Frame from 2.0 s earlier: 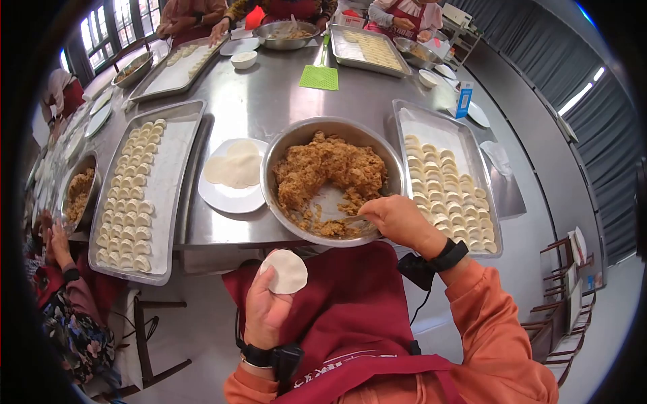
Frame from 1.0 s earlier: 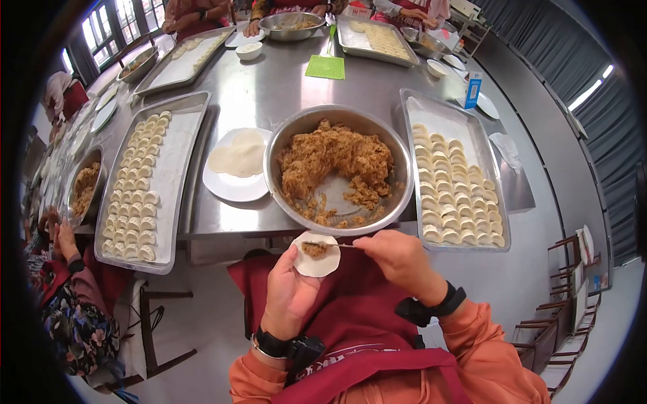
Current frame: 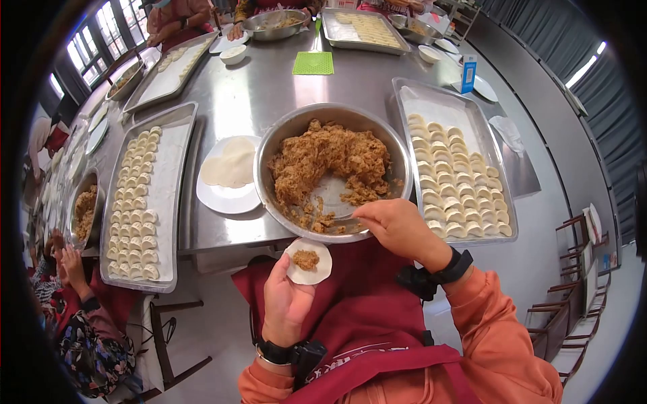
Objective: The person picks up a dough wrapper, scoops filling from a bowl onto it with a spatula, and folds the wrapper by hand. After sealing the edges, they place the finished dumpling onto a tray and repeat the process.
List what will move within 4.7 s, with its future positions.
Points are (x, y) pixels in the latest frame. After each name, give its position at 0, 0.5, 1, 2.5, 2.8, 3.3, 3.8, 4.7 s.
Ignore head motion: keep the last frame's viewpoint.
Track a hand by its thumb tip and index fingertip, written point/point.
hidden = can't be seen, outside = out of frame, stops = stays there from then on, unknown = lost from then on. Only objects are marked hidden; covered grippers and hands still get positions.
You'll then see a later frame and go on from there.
round dough wrapper (dumpling): (307, 262) (314, 260) (315, 267) hidden (325, 280) stops
flat metal spatula: (345, 218) (332, 253) (339, 260) (352, 284) (355, 275) (357, 268) (356, 271) (355, 275)
right hand: (362, 220)/(357, 215) (372, 267)/(358, 253) (380, 270)/(368, 260) (382, 275)/(377, 269) (389, 266)/(382, 264) stops

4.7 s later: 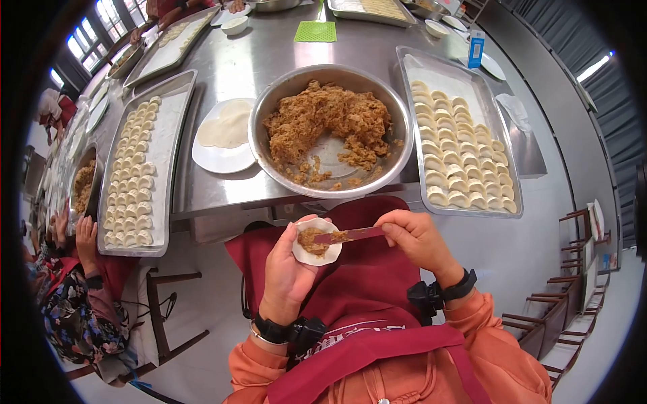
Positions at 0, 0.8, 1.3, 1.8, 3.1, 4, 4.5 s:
round dough wrapper (dumpling): (316, 241) (315, 240) (318, 238) (327, 244) (335, 247) (334, 238) (334, 240)
flat metal spatula: (350, 235) (365, 174) stops
left hand: (290, 224)/(315, 215) (290, 225)/(313, 215) (293, 222)/(316, 211) (305, 228)/(327, 218) (345, 251)/(342, 225) (340, 246)/(334, 220) (342, 248)/(337, 221)
right hand: (385, 225)/(378, 226) (393, 180)/(391, 180) (376, 233)/(380, 211) (344, 257)/(340, 246) (339, 246)/(344, 232) (347, 237)/(351, 225) (350, 235)/(355, 230)

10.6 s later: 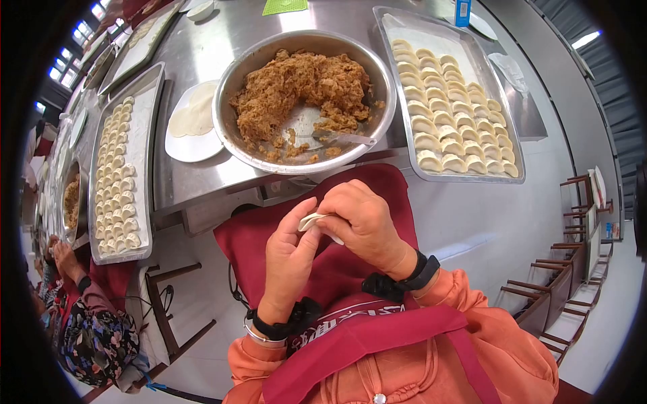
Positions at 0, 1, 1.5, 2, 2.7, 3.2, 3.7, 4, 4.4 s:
round dough wrapper (dumpling): (315, 222) (318, 222) (318, 222) (317, 223) (320, 224) (316, 225) (314, 227) (313, 229) (321, 236)
left hand: (320, 226)/(314, 201) (317, 224)/(311, 198) (323, 226)/(323, 199) (322, 227)/(316, 196) (325, 235)/(317, 196) (324, 236)/(310, 193) (327, 234)/(309, 191) (329, 231)/(308, 191) (332, 231)/(329, 206)
right hand: (321, 222)/(326, 212) (321, 219)/(324, 209) (320, 218)/(326, 212) (320, 221)/(325, 213) (318, 227)/(325, 218) (318, 230)/(325, 219) (316, 232)/(318, 224) (318, 232)/(319, 226) (323, 230)/(324, 224)

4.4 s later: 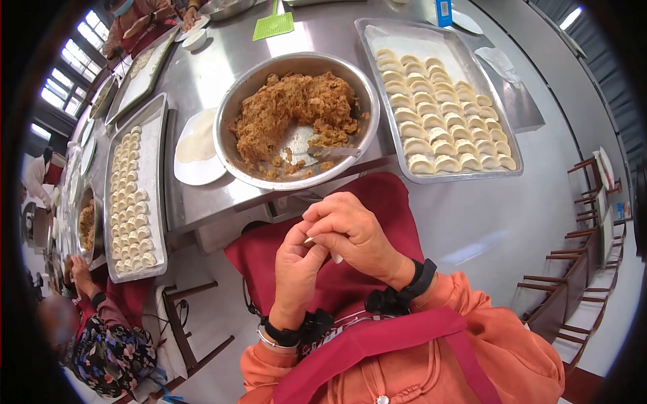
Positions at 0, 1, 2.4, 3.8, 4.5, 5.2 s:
round dough wrapper (dumpling): (315, 243) (326, 241) (327, 231) (321, 229) (330, 229) (463, 142)
left hand: (326, 238)/(323, 216) (341, 236)/(341, 212) (313, 234)/(327, 209) (299, 230)/(321, 210) (316, 231)/(329, 209) (353, 233)/(362, 213)
right hand: (316, 237)/(316, 232) (331, 236)/(328, 232) (333, 229)/(322, 215) (326, 232)/(317, 208) (339, 238)/(332, 209) (459, 155)/(459, 135)

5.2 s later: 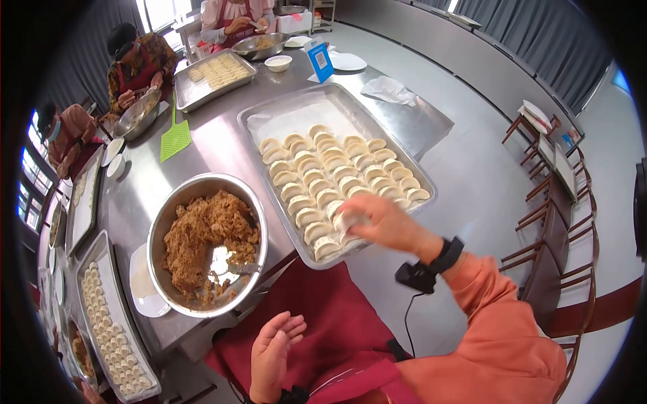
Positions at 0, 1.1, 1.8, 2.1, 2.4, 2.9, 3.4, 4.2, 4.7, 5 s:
round dough wrapper (dumpling): (346, 220) (345, 132) (323, 139) stops
round dough wrapper: (145, 283) (145, 283) (145, 283) (145, 283) (145, 283) (146, 278) (151, 275) (141, 282) (139, 285) (144, 321)
left hand: (282, 333)/(285, 312) (266, 306)/(272, 299) (167, 318)/(170, 316) (145, 290)/(149, 292) (150, 283)/(152, 286) (143, 274)/(147, 277) (149, 278)/(151, 280) (146, 281)/(143, 280) (142, 289)/(142, 287) (138, 318)/(138, 304)
right hand: (348, 232)/(343, 212) (349, 134)/(344, 128) (333, 255)/(315, 245) (315, 307)/(299, 298) (304, 321)/(292, 314) (302, 317)/(293, 310) (308, 319)/(298, 313) (297, 322)/(289, 314) (272, 282)/(263, 259) (251, 276)/(246, 264)

